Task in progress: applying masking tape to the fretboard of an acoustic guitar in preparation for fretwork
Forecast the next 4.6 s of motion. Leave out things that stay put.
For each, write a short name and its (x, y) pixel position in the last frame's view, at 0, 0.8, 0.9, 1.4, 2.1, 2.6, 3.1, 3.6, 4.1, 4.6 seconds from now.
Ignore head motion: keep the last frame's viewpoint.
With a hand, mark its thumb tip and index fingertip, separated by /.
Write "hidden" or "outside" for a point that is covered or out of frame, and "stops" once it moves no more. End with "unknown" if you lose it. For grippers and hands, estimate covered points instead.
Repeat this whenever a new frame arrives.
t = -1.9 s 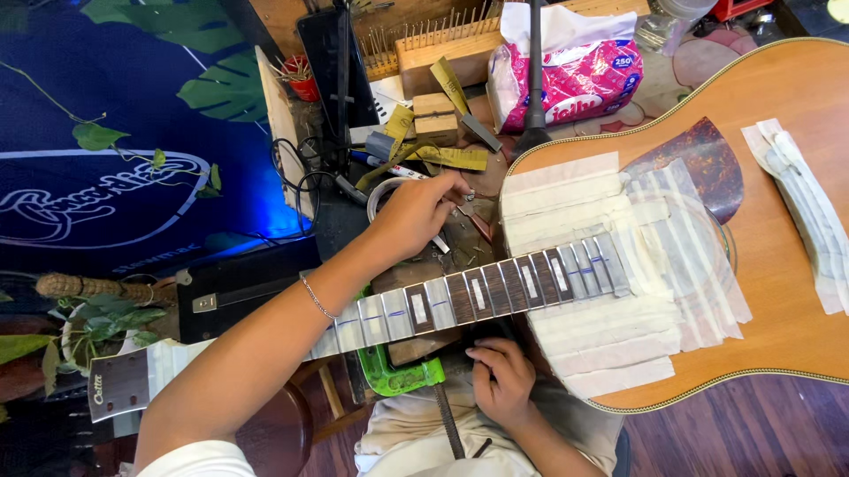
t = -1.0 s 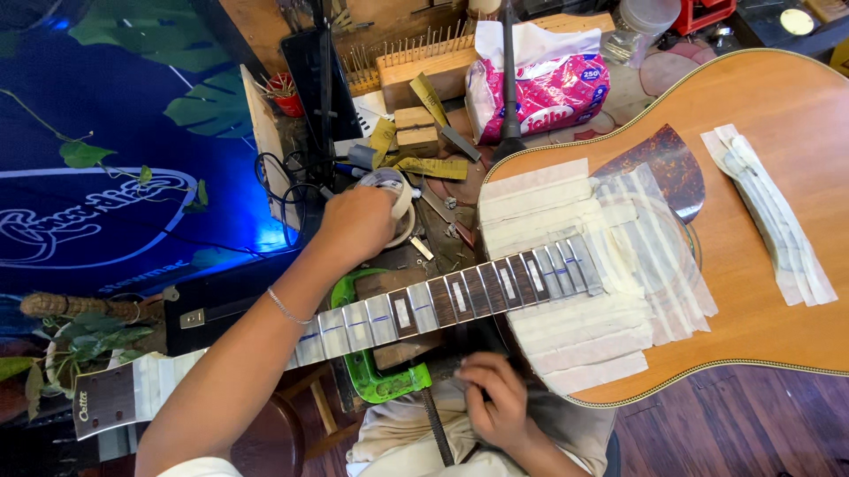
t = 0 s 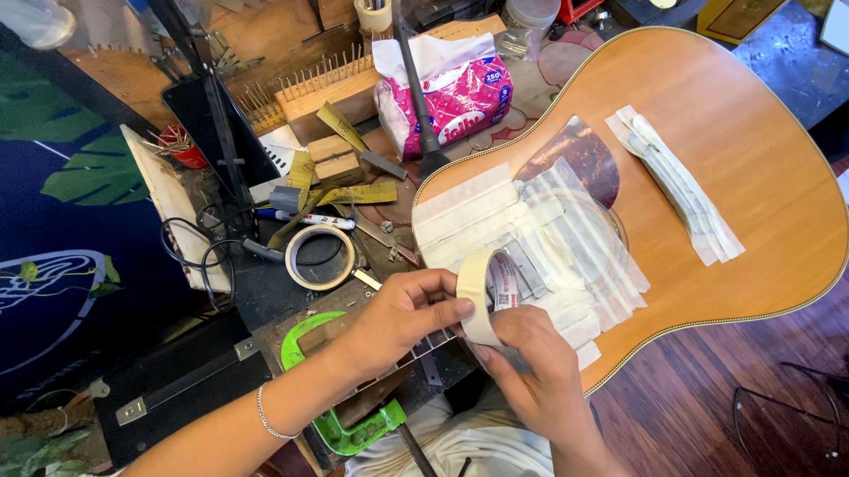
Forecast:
wide cream masking tape roll: (488, 295) (511, 282) (520, 283) (525, 281) (530, 279) (530, 277) (521, 290) (546, 409) (563, 416) (561, 368)
left hand: (470, 307)/(471, 307) (488, 323)/(484, 312) (485, 322)/(484, 317) (480, 311)/(481, 298) (474, 303)/(477, 302) (471, 297)/(472, 292) (497, 329)/(489, 290) (495, 337)/(486, 348) (474, 267)/(465, 272) (471, 253)/(463, 254)
right hand: (480, 351)/(480, 335) (497, 336)/(500, 323) (497, 335)/(498, 326) (493, 328)/(498, 319) (492, 321)/(501, 323) (488, 316)/(493, 309) (501, 327)/(505, 302) (546, 470)/(552, 423) (616, 459)/(552, 386) (542, 366)/(527, 337)

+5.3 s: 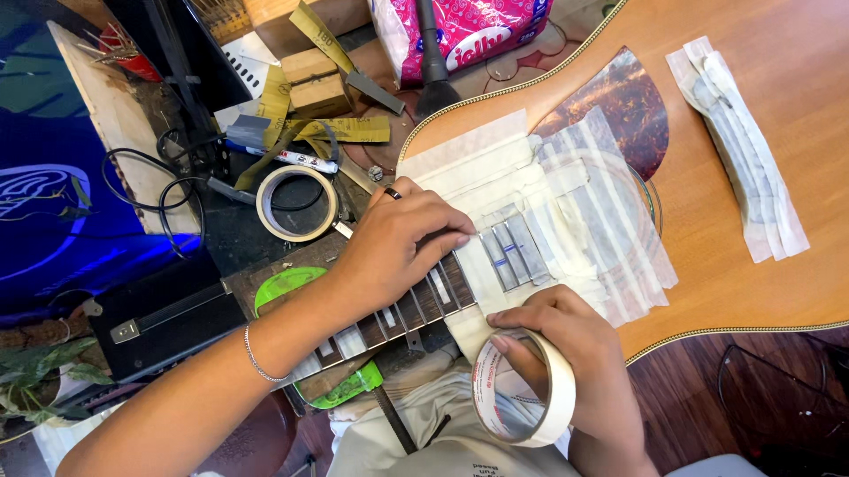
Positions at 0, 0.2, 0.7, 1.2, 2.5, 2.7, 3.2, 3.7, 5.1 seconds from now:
right hand: (497, 341)/(492, 323) (506, 339)/(493, 327) (502, 330)/(495, 331) (501, 329)/(497, 332) (498, 332)/(497, 337) stops

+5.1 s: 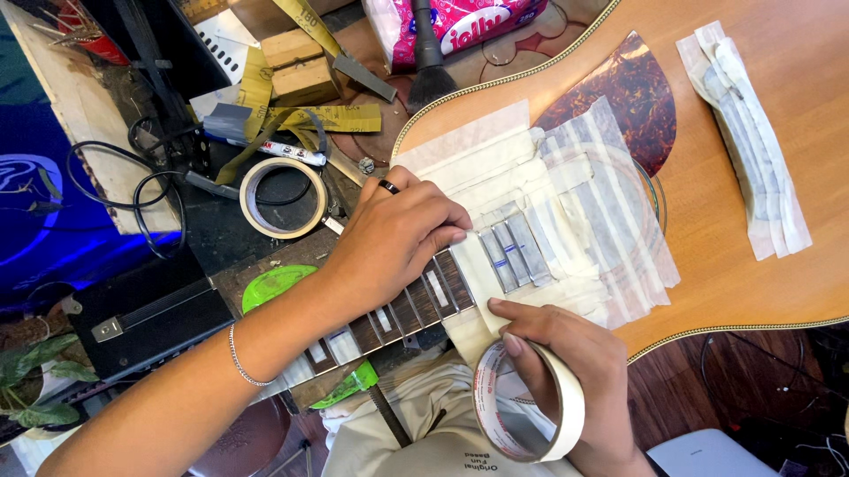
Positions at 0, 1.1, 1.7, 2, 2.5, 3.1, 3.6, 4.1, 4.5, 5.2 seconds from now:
left hand: (466, 235)/(464, 229) (466, 236)/(464, 228) (465, 237)/(465, 227) (466, 237)/(465, 225) (467, 236)/(464, 226) (461, 238)/(463, 181) (457, 230)/(457, 205) (490, 358)/(488, 323) (501, 347)/(498, 339) (505, 347)/(501, 342)
right hand: (505, 336)/(503, 343) (502, 335)/(497, 340) (502, 337)/(498, 339) (504, 334)/(501, 341) (501, 334)/(495, 338) (499, 334)/(492, 334) (500, 338)/(494, 335) (508, 358)/(513, 343) (511, 372)/(500, 340) (469, 242)/(475, 237)

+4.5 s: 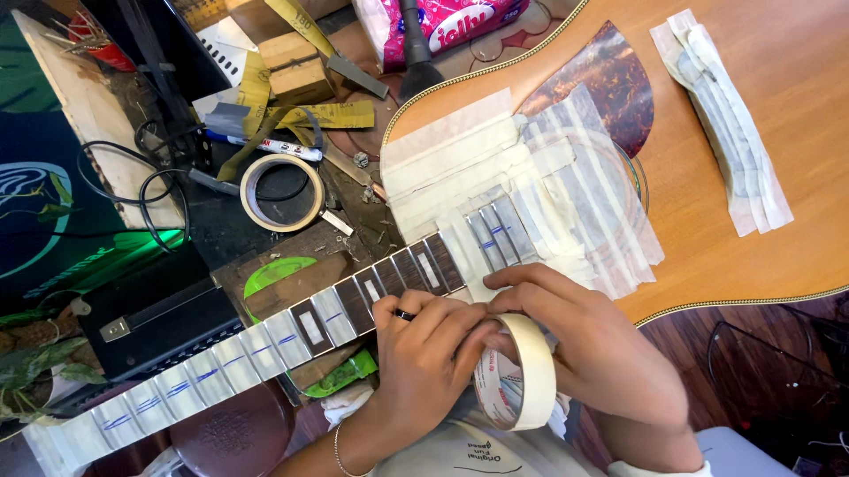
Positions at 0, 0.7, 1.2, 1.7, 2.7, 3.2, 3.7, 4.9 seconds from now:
wide cream masking tape roll: (513, 371) (530, 369) (530, 368) stops
right hand: (497, 341)/(487, 312) (457, 222)/(463, 218) (449, 223)/(454, 223) (451, 224)/(453, 216) (455, 223)/(445, 219) (455, 221)/(450, 224) (453, 218)/(446, 219) (452, 225)/(444, 204)

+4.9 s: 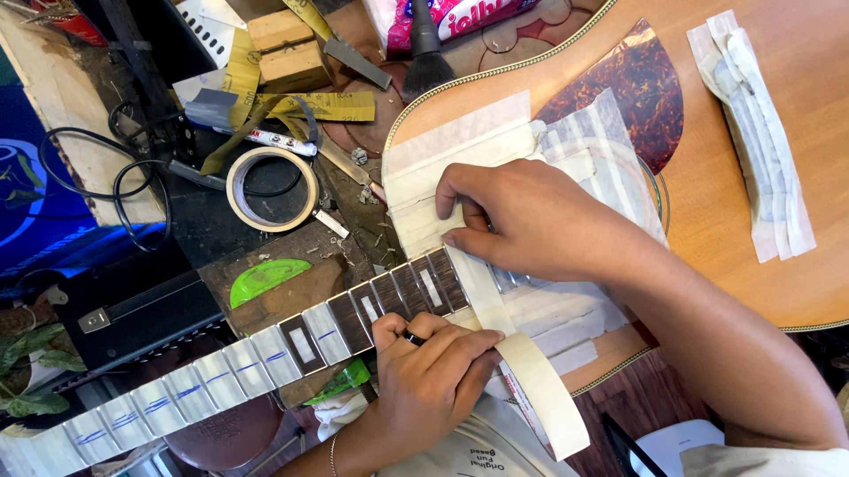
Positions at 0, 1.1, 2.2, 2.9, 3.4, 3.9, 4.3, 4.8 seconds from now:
right hand: (457, 239)/(449, 214) (464, 253)/(461, 223) (469, 263)/(460, 229) (476, 275)/(462, 232) (481, 276)/(460, 231) (484, 284)/(460, 236) (483, 290)/(458, 233) (476, 284)/(455, 230)

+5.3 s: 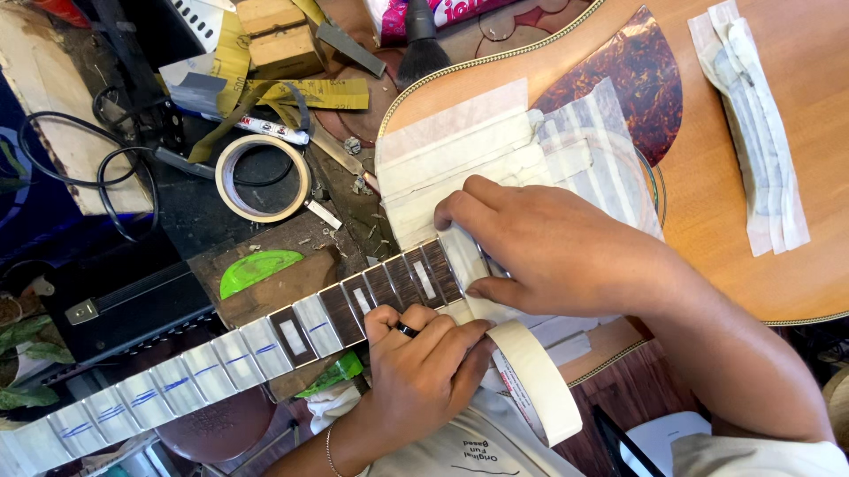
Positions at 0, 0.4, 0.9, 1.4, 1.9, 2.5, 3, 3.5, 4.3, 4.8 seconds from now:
right hand: (476, 292)/(447, 226) (480, 284)/(448, 228) (473, 274)/(445, 218) (464, 258)/(446, 208) (467, 253)/(447, 202) (457, 237)/(453, 200) stops

